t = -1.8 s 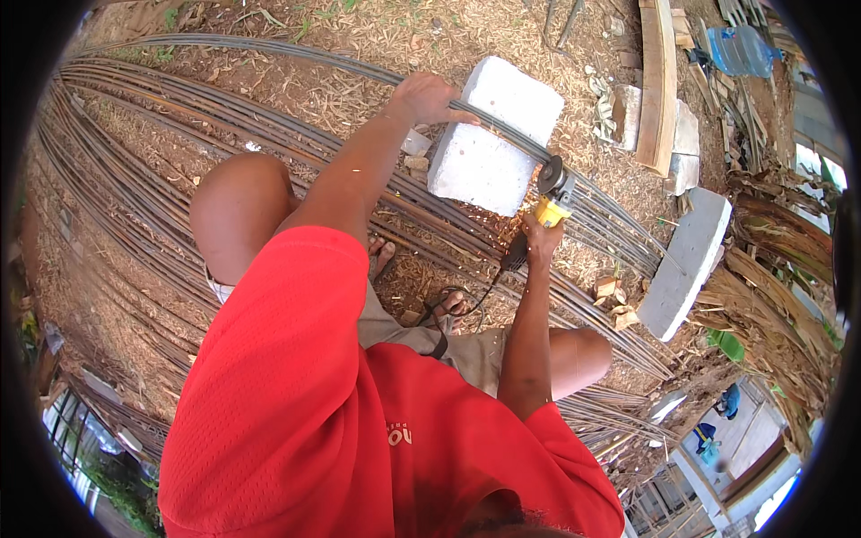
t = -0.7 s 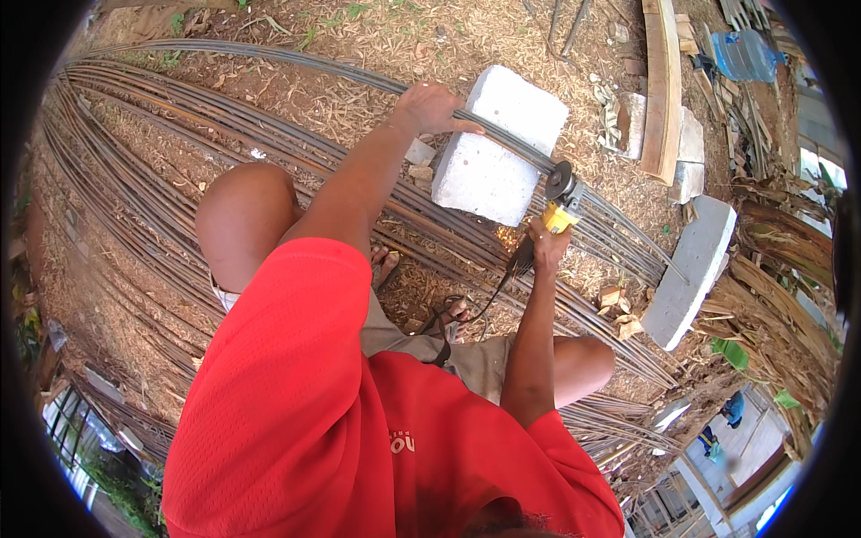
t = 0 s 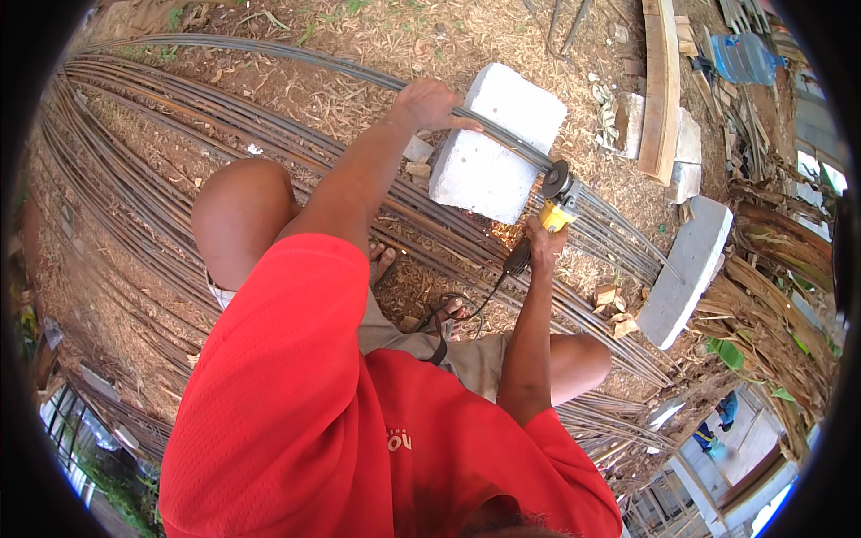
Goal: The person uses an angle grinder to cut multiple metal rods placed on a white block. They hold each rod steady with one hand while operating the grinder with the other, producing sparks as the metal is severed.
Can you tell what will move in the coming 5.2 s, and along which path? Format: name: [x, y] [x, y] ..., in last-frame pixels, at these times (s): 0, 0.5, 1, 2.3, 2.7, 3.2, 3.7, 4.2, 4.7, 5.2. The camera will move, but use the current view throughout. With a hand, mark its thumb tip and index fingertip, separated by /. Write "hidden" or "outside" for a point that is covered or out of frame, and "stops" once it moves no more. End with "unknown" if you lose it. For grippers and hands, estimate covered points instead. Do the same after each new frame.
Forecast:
yellow and black angle grinder: [553, 218] [554, 216] [555, 216] [553, 217] [555, 214] [554, 215] [555, 214] [555, 214] [556, 215] [611, 246]
right hand: [531, 217]/[546, 210] [533, 215]/[547, 210] [532, 216]/[545, 210] [530, 216]/[545, 210] [532, 213]/[546, 209] [532, 215]/[546, 209] [533, 213]/[546, 208] [534, 214]/[548, 208] [534, 214]/[547, 209] [596, 235]/[604, 235]

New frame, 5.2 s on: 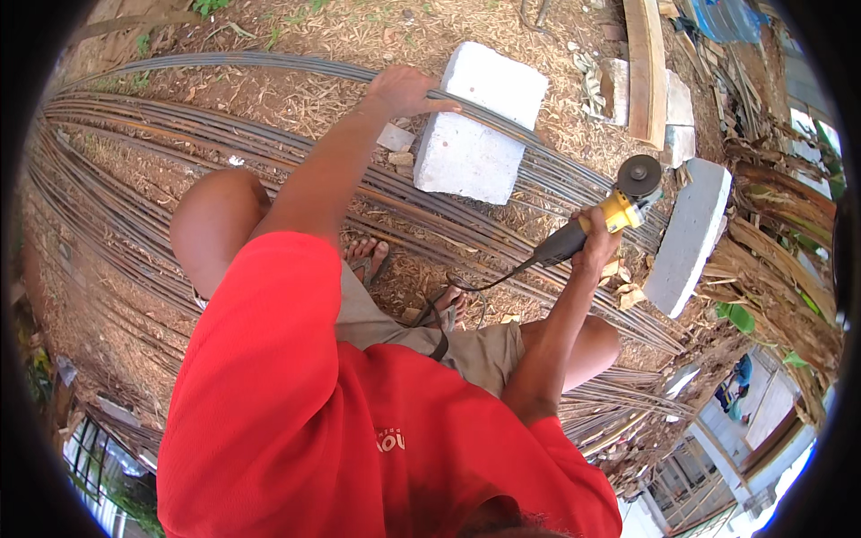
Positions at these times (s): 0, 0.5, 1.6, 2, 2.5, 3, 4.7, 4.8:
yellow and black angle grinder: [608, 217] [653, 358] [635, 400] [641, 389] [640, 402] [645, 376] [533, 217] [534, 217]
bundle of long grey metal rods: [359, 74] [354, 71] [475, 123] [474, 125] [498, 134] [443, 111] [349, 92] [349, 93]
left hand: [460, 113]/[430, 92] [411, 102]/[377, 85] [614, 215]/[594, 187] [555, 172]/[535, 145] [605, 197]/[582, 177] [603, 186]/[593, 166] [446, 131]/[415, 103] [445, 132]/[415, 104]
right hand: [591, 207]/[599, 206] [659, 346]/[657, 341] [647, 396]/[644, 387] [652, 385]/[649, 374] [648, 398]/[648, 387] [648, 369]/[649, 360] [513, 216]/[527, 208] [512, 217]/[526, 209]

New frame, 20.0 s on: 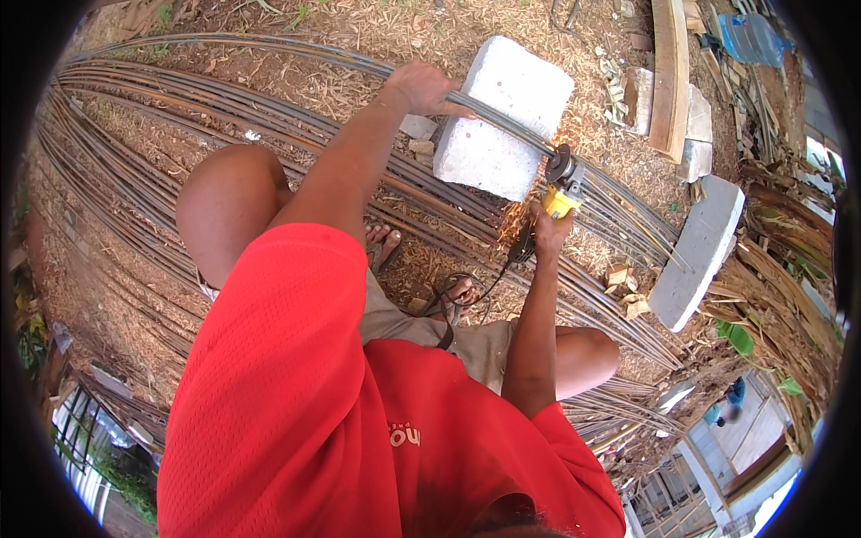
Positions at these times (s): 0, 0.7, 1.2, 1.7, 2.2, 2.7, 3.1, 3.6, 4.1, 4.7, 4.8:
yellow and black angle grinder: [557, 204] [559, 203] [558, 204] [558, 204] [559, 203] [559, 203] [560, 201] [554, 209] [592, 219] [665, 371] [654, 380]
left hand: [472, 120]/[448, 90] [472, 121]/[449, 90] [472, 121]/[448, 91] [473, 121]/[448, 90] [473, 121]/[449, 90] [472, 121]/[448, 90] [473, 121]/[448, 90] [473, 122]/[449, 90] [470, 121]/[448, 87] [426, 100]/[398, 75] [415, 96]/[385, 72]
right hand: [533, 201]/[548, 197] [535, 200]/[550, 195] [534, 202]/[549, 196] [533, 203]/[550, 196] [534, 202]/[549, 195] [535, 201]/[550, 195] [538, 197]/[551, 192] [532, 207]/[547, 201] [572, 216]/[584, 213] [674, 360]/[672, 358] [666, 372]/[663, 369]

